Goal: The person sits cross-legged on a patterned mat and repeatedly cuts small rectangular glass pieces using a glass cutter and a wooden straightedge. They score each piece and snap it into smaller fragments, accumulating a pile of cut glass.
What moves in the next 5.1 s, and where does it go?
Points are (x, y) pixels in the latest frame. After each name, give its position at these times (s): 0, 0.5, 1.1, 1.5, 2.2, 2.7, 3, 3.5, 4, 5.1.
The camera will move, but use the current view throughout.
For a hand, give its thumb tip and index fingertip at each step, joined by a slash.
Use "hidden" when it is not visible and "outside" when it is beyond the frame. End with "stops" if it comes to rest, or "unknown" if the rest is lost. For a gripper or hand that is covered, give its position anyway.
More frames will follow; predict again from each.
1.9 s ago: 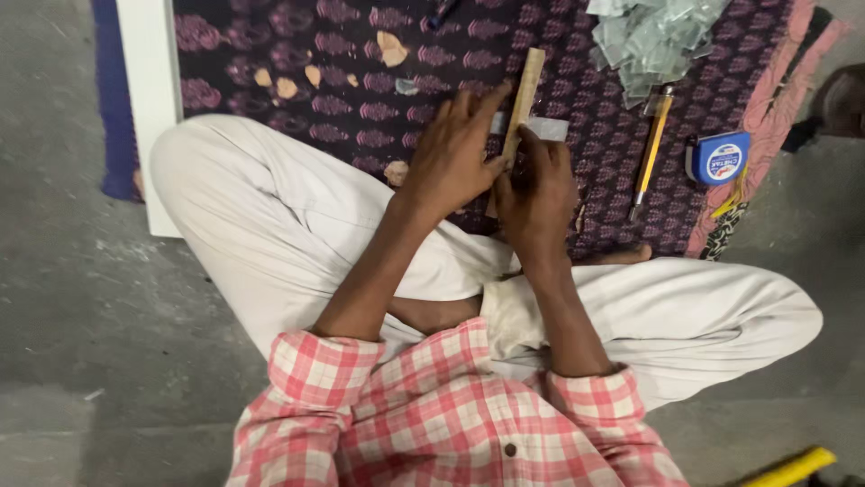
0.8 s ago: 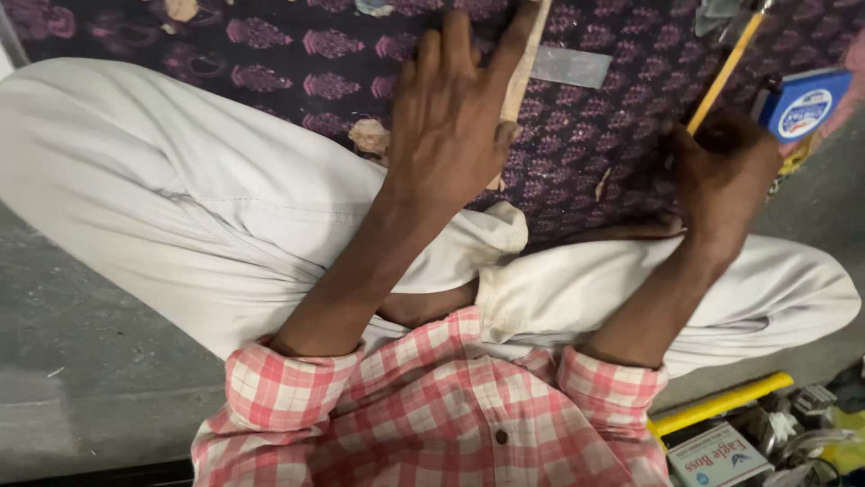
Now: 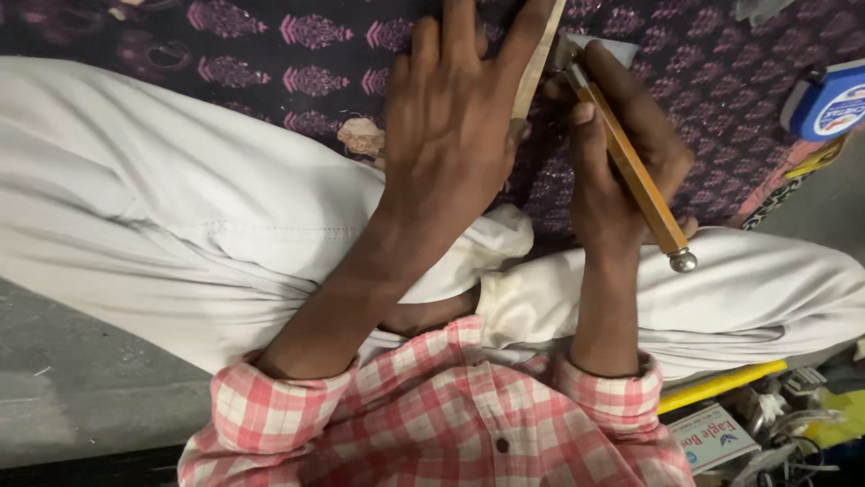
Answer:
wooden straightedge: (532, 74) (528, 69) (541, 58) (551, 64) (566, 68) (569, 75) (566, 73) (580, 70) (593, 58) (596, 80)
yellow-handled glass cutter: (629, 160) (685, 140) (644, 160) (665, 164) (656, 206) (667, 185) (660, 180) (711, 173) (755, 207) (728, 192)
left hand: (512, 113)/outside (506, 132)/outside (508, 112)/outside (494, 95)/(551, 6) (530, 126)/outside (537, 129)/(583, 13) (537, 125)/(579, 13) (540, 126)/(582, 33) (550, 140)/(610, 19) (545, 142)/(606, 30)
right hand: (581, 94)/(601, 55) (662, 106)/(634, 75) (590, 83)/(599, 54) (590, 76)/(592, 53) (611, 130)/(621, 112) (624, 105)/(633, 89) (617, 89)/(622, 75) (641, 69)/(649, 59) (690, 121)/(691, 117) (659, 95)/(668, 88)

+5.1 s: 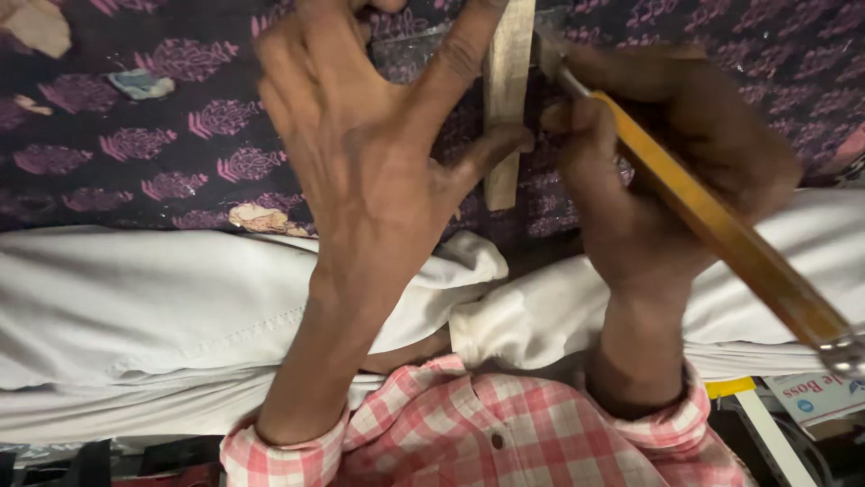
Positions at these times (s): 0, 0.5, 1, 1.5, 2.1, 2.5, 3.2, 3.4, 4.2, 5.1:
wooden straightedge: (508, 74) (522, 73) (522, 81) (523, 62) (519, 72) (525, 92) (676, 72) (668, 56) stops
yellow-handled glass cutter: (703, 210) (674, 227) (686, 259) (688, 220) (723, 198) (742, 223) (599, 259) (484, 233) (509, 200) (527, 186)
clear glass strip: (470, 47) (470, 47) (470, 47) (470, 47) (470, 47) (482, 80) (443, 110) (418, 131) (409, 120) (409, 104)
left hand: (482, 153)/(484, 16) (500, 147)/(497, 22) (485, 152)/(479, 21) (491, 152)/outside (502, 142)/outside (429, 127)/(408, 85) (342, 190)/(280, 83) (314, 207)/(232, 94) (311, 182)/(223, 94) (310, 175)/(227, 91)
right hand: (581, 86)/(596, 70) (578, 80)/(577, 62) (572, 116)/(581, 108) (590, 105)/(593, 97) (622, 96)/(625, 82) (699, 122)/(685, 93) (536, 266)/(532, 291) (477, 263)/(478, 274) (523, 253)/(514, 230) (542, 251)/(519, 219)

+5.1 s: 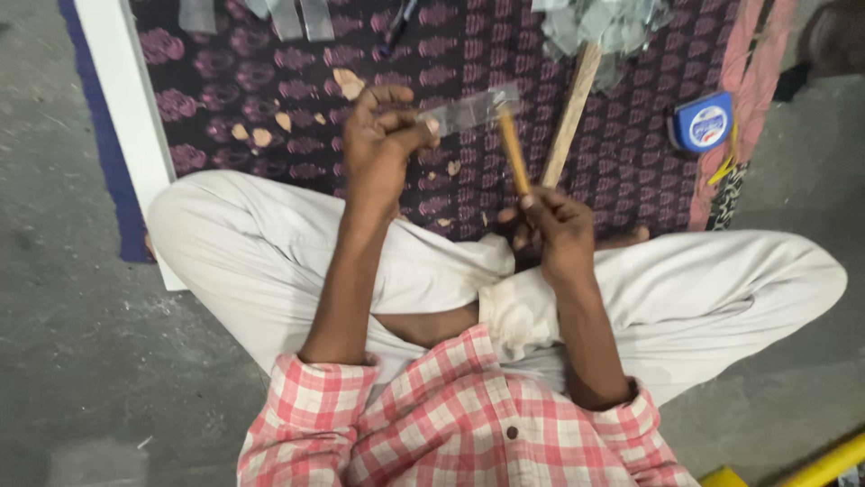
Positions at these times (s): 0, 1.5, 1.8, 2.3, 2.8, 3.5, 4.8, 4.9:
yellow-handled glass cutter: (518, 165) (529, 158) (527, 161) (516, 165) (508, 165) (506, 165) stops
left hand: (431, 128)/(408, 95) (446, 129)/(427, 111) (448, 115)/(439, 93) (449, 114)/(438, 80) (451, 122)/(443, 84) (450, 127)/(443, 88) (455, 120)/(430, 75) (453, 117)/(424, 75)
right hand: (527, 199)/(514, 190) (540, 188)/(529, 185) (535, 193)/(527, 189) (531, 192)/(517, 187) (527, 194)/(515, 183) (529, 196)/(516, 185) (523, 199)/(511, 189) (521, 201)/(509, 187)

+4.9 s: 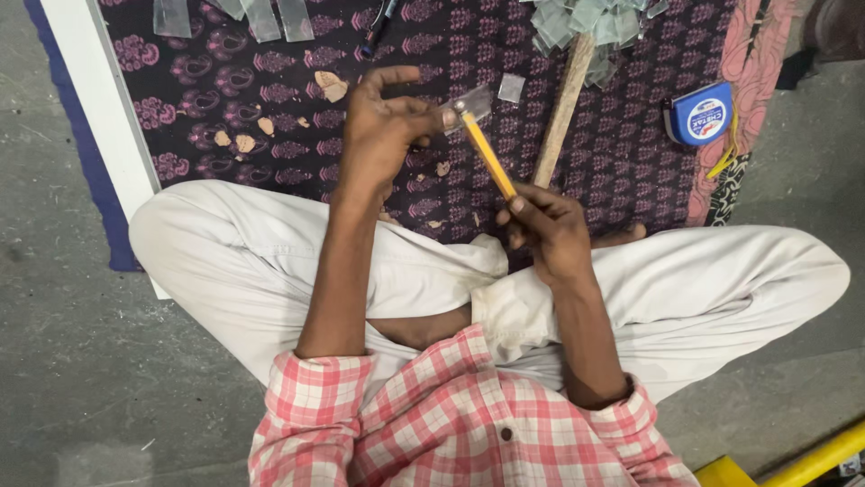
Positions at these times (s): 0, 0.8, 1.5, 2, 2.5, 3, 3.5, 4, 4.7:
wooden straightedge: (564, 114) (564, 114) (564, 114) (564, 114) (564, 114) (564, 114) (564, 114) (467, 141) (530, 136)
yellow-handled glass cutter: (495, 165) (488, 195) (488, 195) (488, 195) (488, 195) (476, 191) (663, 146) (653, 146) (653, 146)
clear glass strip: (465, 110) (467, 102) (441, 95) (473, 115) hidden hidden hidden hidden hidden
clear glass strip: (261, 16) (261, 16) (261, 16) (261, 16) (261, 16) outside (491, 125) (493, 135) (471, 134)
small square glass piece: (511, 88) (511, 88) (473, 118) (483, 140) hidden hidden hidden hidden hidden
left hand: (445, 115)/(415, 72) (454, 98)/(430, 54) (443, 91)/(408, 42) (477, 93)/(462, 107) (277, 47)/(232, 29) (248, 36)/(186, 24) (458, 155)/(450, 132) (444, 164)/(431, 86) (446, 149)/(445, 119)
right hand: (516, 200)/(504, 185) (521, 106)/(526, 88) (473, 125)/(485, 103) (488, 122)/(480, 108) (664, 49)/(664, 52) (476, 220)/(488, 205) (611, 177)/(634, 180) (472, 195)/(487, 172) (516, 173)/(528, 161)

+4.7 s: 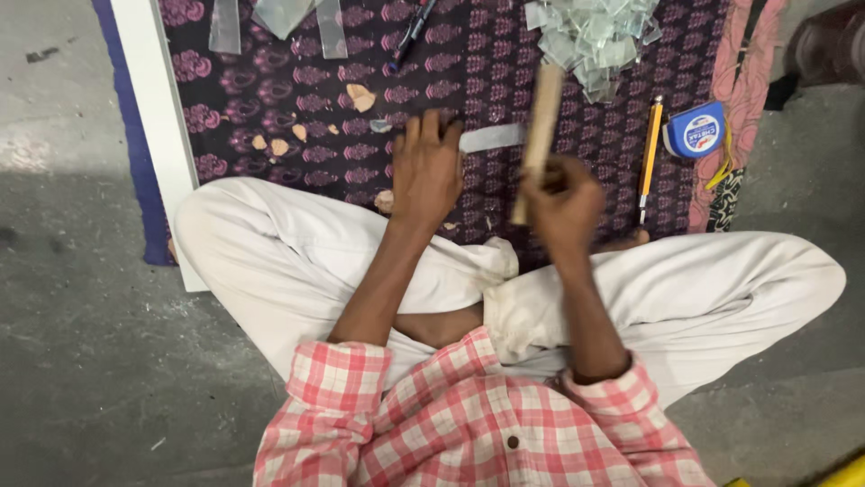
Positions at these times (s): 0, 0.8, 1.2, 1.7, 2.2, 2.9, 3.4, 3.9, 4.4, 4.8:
wooden straightedge: (538, 142) (492, 160) (489, 167) (473, 165) (470, 160) (477, 152) (483, 152) (494, 161) stops
yellow-handled glass cutter: (650, 158) (650, 158) (650, 158) (629, 165) (561, 204) (525, 207) (524, 223) (560, 209) (556, 208) (547, 206)
clear glass strip: (482, 139) (500, 147) stops
left hand: (459, 150)/(458, 123) (470, 174)/(467, 123) (490, 196)/(485, 132) (480, 197)/(459, 121) (479, 202)/(464, 125) (474, 187)/(471, 122) (480, 193)/(474, 122) (491, 194)/(488, 118) (495, 197)/(488, 128) (490, 184)/(487, 137)
right hand: (523, 174)/(535, 163) (484, 200)/(498, 182) (508, 201)/(521, 183) (587, 163)/(595, 158) (541, 180)/(536, 152) (494, 170)/(495, 139) (498, 187)/(500, 169) (519, 178)/(520, 161) (521, 169)/(520, 149) (514, 158)/(518, 145)

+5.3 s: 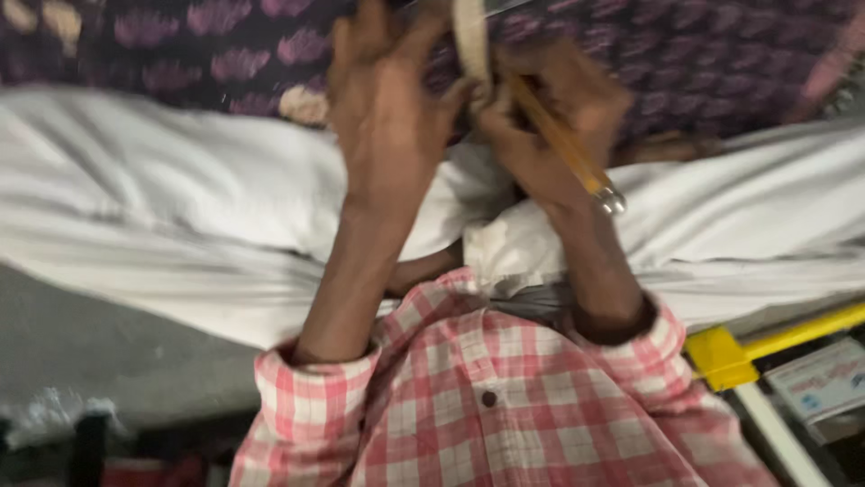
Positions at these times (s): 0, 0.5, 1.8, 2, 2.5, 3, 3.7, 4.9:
wooden straightedge: (472, 47) (474, 53) (484, 42) (481, 33) outside outside stops
yellow-handled glass cutter: (554, 133) (620, 114) (556, 116) (565, 107) (606, 144) (519, 114) (515, 86) (539, 77)
left hand: (467, 88)/outside (475, 102)/outside (474, 71)/(446, 14) (480, 79)/outside (423, 54)/(397, 22) (390, 21)/outside (385, 15)/outside (396, 4)/outside
right hand: (488, 72)/(501, 48) (547, 71)/(548, 45) (517, 70)/(521, 42) (513, 69)/(519, 46) (598, 55)/(627, 38) (517, 133)/(499, 140) (523, 130)/(497, 110) (542, 121)/(518, 104)

